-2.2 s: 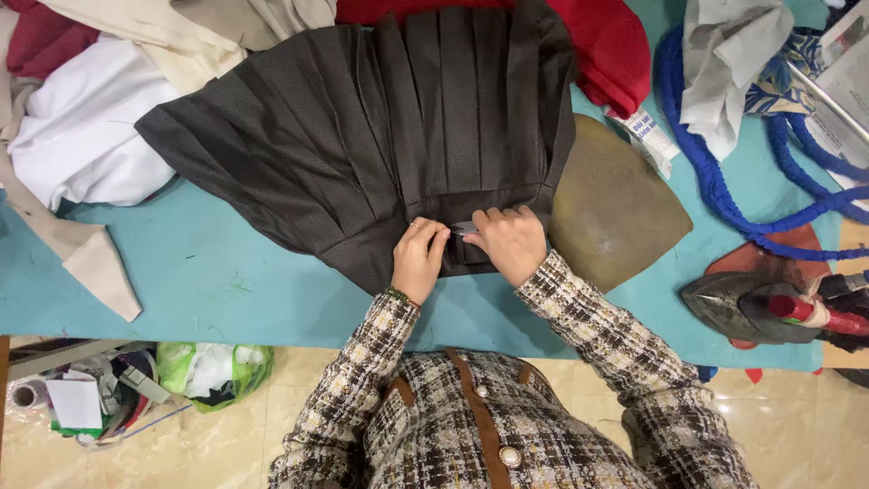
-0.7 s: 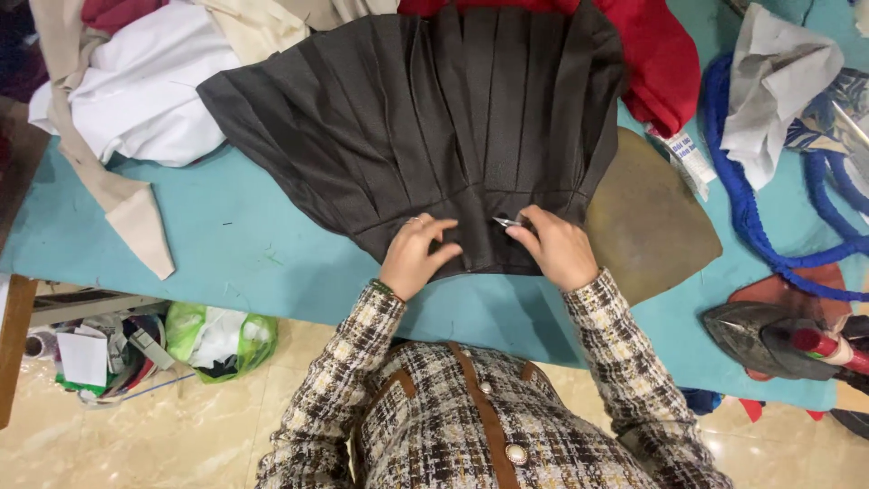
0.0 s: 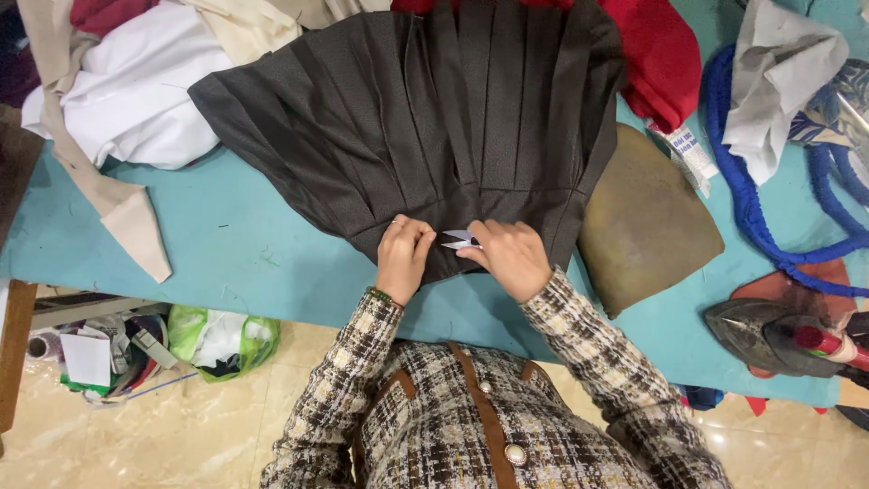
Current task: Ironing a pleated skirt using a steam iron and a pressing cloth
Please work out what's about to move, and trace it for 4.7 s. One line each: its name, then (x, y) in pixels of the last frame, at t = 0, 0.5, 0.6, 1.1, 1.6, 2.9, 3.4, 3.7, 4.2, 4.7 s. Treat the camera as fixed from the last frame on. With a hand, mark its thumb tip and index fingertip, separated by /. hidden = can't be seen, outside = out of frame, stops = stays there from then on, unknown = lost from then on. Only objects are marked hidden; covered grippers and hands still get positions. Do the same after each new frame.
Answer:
small metal thread snips: (463, 239) (461, 239) (462, 239) (490, 231) (467, 236) (484, 251) (521, 255) (493, 245) (491, 240) (508, 249)
left hand: (435, 235)/(429, 237) (436, 231)/(431, 235) (434, 231)/(431, 234) (447, 242)/(437, 247) (404, 226)/(412, 232) (445, 259)/(459, 263) (441, 262)/(450, 258) (436, 273)/(445, 269) (452, 267)/(457, 276) (488, 284)/(477, 250)
right hand: (460, 252)/(477, 236) (456, 247)/(476, 238) (458, 246)/(475, 239) (489, 242)/(501, 235) (464, 248)/(476, 228) (475, 257)/(473, 225) (488, 258)/(488, 235) (465, 237)/(461, 213) (456, 230)/(457, 229) (490, 249)/(499, 216)

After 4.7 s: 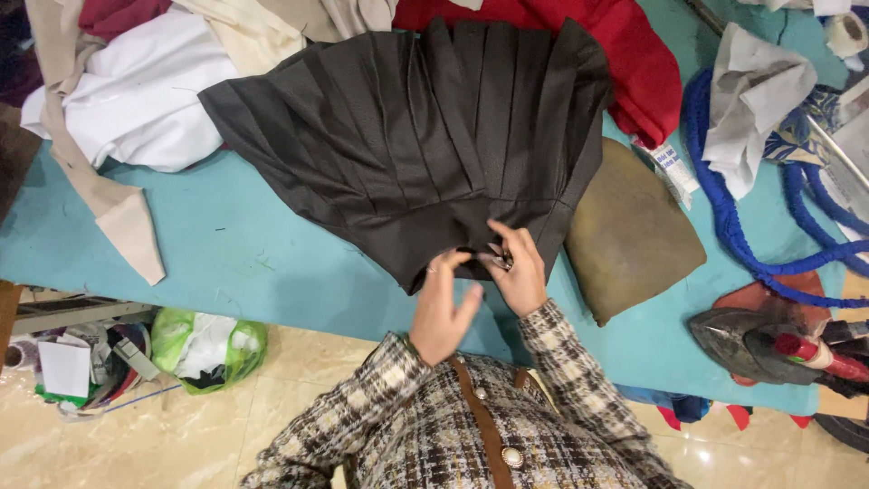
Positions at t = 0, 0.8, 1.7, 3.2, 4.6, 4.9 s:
black pleated skirt: (428, 147) (450, 182) (467, 209) stops
small metal thread snips: (498, 255) hidden (494, 261) (494, 279) (509, 263) (497, 272)
left hand: (478, 289)/(468, 255) (454, 240)/(457, 230) (471, 256)/(484, 245) (450, 242)/(459, 231) stops
right hand: (481, 254)/(490, 223) (530, 265)/(529, 253) (492, 274)/(503, 261) (493, 290)/(503, 279) (513, 267)/(506, 260) (490, 279)/(498, 263)

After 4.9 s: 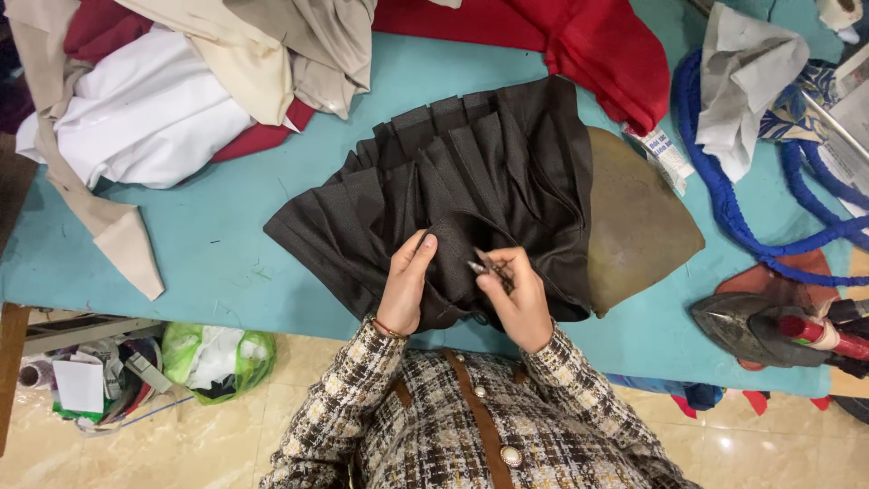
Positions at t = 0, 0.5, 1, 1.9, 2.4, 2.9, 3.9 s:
black pleated skirt: (452, 204) (453, 204) (459, 202) (487, 222) (474, 214) (471, 215) (480, 210)
small metal thread snips: (487, 268) (481, 275) (480, 265) (631, 211) (634, 218) (651, 228) (598, 247)
left hand: (439, 238)/(450, 226) (438, 235)/(451, 224) (443, 238)/(456, 230) (480, 207)/(483, 190) (574, 235)/(563, 248) (573, 253)/(567, 252) (560, 244)/(562, 248)
right hand: (480, 275)/(487, 259) (477, 285)/(490, 271) (484, 274)/(488, 269) (600, 218)/(605, 213) (601, 216)/(605, 212) (632, 233)/(659, 210) (588, 255)/(600, 251)

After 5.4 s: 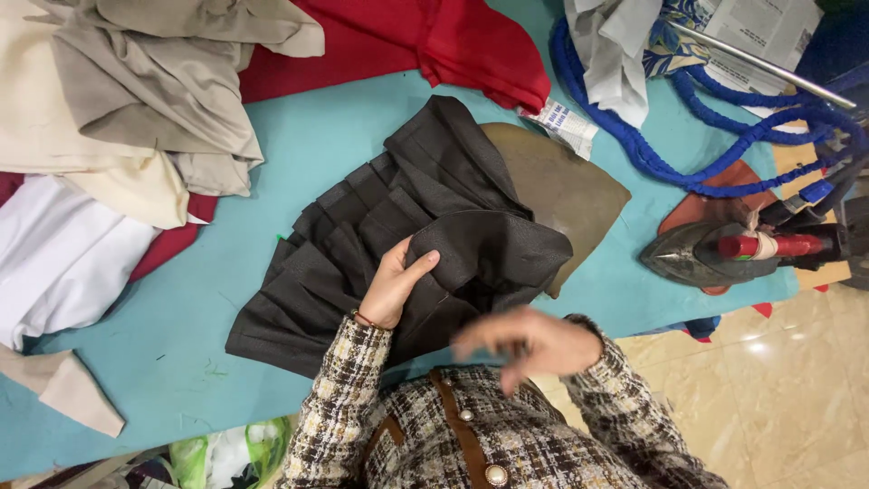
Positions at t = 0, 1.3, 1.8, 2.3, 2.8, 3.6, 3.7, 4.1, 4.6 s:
black pleated skirt: (401, 251) (399, 249) (407, 246) (408, 249) (420, 243) stops
small metal thread snips: hidden (495, 256) (537, 259) (571, 261) (588, 222) (567, 289) (542, 302) (556, 300) (477, 301)
left hand: (438, 252)/(441, 238) (404, 263)/(423, 259) (395, 254)/(416, 251) (422, 227)/(429, 210) (425, 200)/(415, 180) (507, 272)/(516, 218) (506, 275)/(515, 221) (467, 271)/(480, 262) (428, 274)/(414, 264)
right hand: (491, 386)/(456, 353) (461, 266)/(471, 230) (600, 249)/(599, 258) (558, 259)/(566, 244) (574, 223)/(583, 223) (542, 284)/(543, 275) (538, 301)/(533, 281) (537, 298)/(541, 292) (465, 306)/(465, 283)

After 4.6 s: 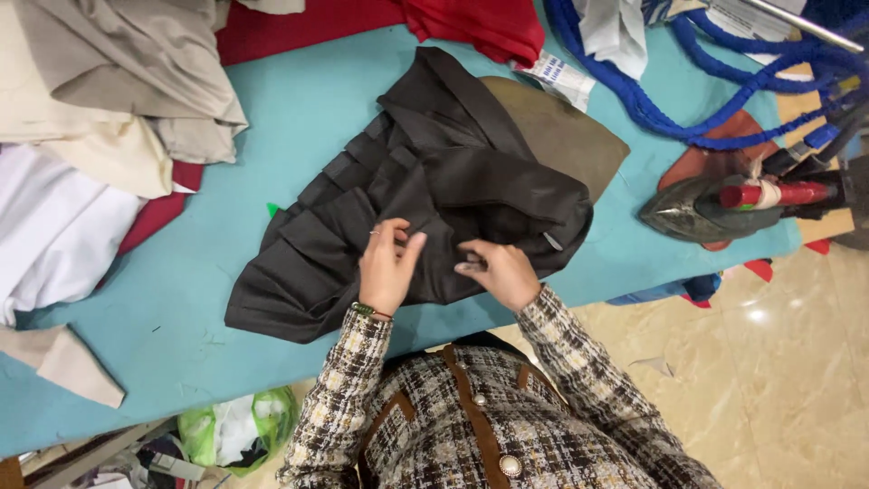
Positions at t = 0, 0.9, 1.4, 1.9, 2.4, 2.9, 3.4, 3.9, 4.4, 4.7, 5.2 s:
black pleated skirt: (407, 204) (425, 139) (412, 172) (413, 175) (415, 177) (427, 193) (424, 194) (430, 192) (431, 177) stops
small metal thread snips: (472, 262) (644, 216) (515, 218) (476, 213) (510, 206) (535, 246) (517, 257) (504, 225) (582, 149) (585, 144) (634, 160)
left hand: (421, 236)/(407, 227) (312, 160)/(329, 119) (403, 183)/(392, 162) (402, 197)/(419, 173) (478, 230)/(480, 201) (392, 210)/(376, 211) (354, 195)/(386, 193) (353, 198)/(338, 183) (424, 191)/(413, 164) (529, 273)/(501, 221) (533, 193)/(532, 187)
right hand: (460, 268)/(460, 245) (635, 182)/(630, 198) (488, 214)/(492, 194) (466, 221)/(477, 200) (481, 203)/(503, 158) (505, 247)/(515, 241) (487, 263)/(499, 259) (497, 221)/(507, 195) (541, 156)/(553, 133) (542, 145)/(554, 124) (606, 154)/(622, 142)

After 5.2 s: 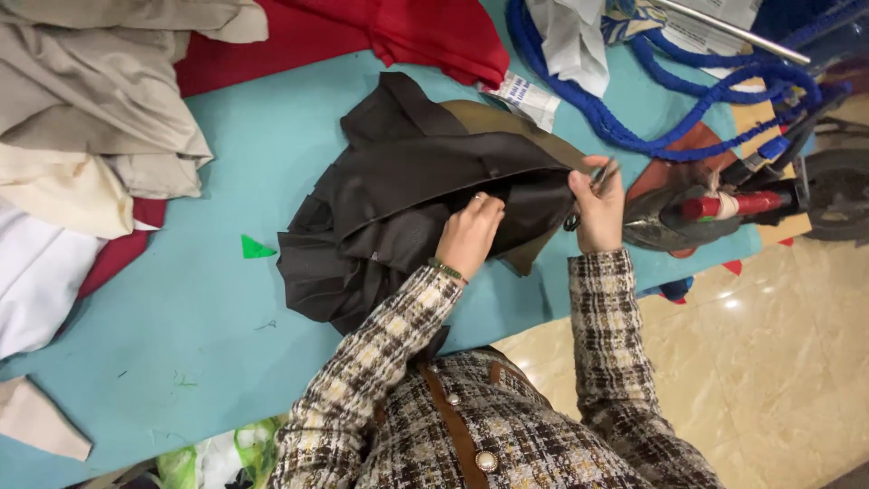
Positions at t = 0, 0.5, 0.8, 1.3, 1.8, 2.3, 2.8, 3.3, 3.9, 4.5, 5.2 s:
black pleated skirt: (405, 204) (412, 205) (410, 207) (411, 207) (418, 213) (418, 213) (415, 216) (430, 222) (411, 219) (247, 83) (295, 151)
small metal thread snips: (600, 177) (550, 225) (533, 229) (522, 223) (568, 228) (514, 273) (655, 249) (595, 229) (513, 201) (546, 151) (578, 102)
left hand: (504, 213)/(503, 206) (511, 214)/(505, 208) (510, 218)/(502, 217) (506, 224)/(502, 223) (382, 363)/(389, 360) (392, 310)/(384, 279) (406, 258)/(406, 251) (445, 293)/(436, 270) (377, 248)/(359, 263) outside (356, 280)/(358, 264)
right hand: (573, 171)/(587, 159) (539, 230)/(553, 202) (522, 239)/(537, 225) (515, 231)/(529, 226) (565, 234)/(571, 226) (511, 282)/(509, 251) (637, 244)/(640, 235) unknown

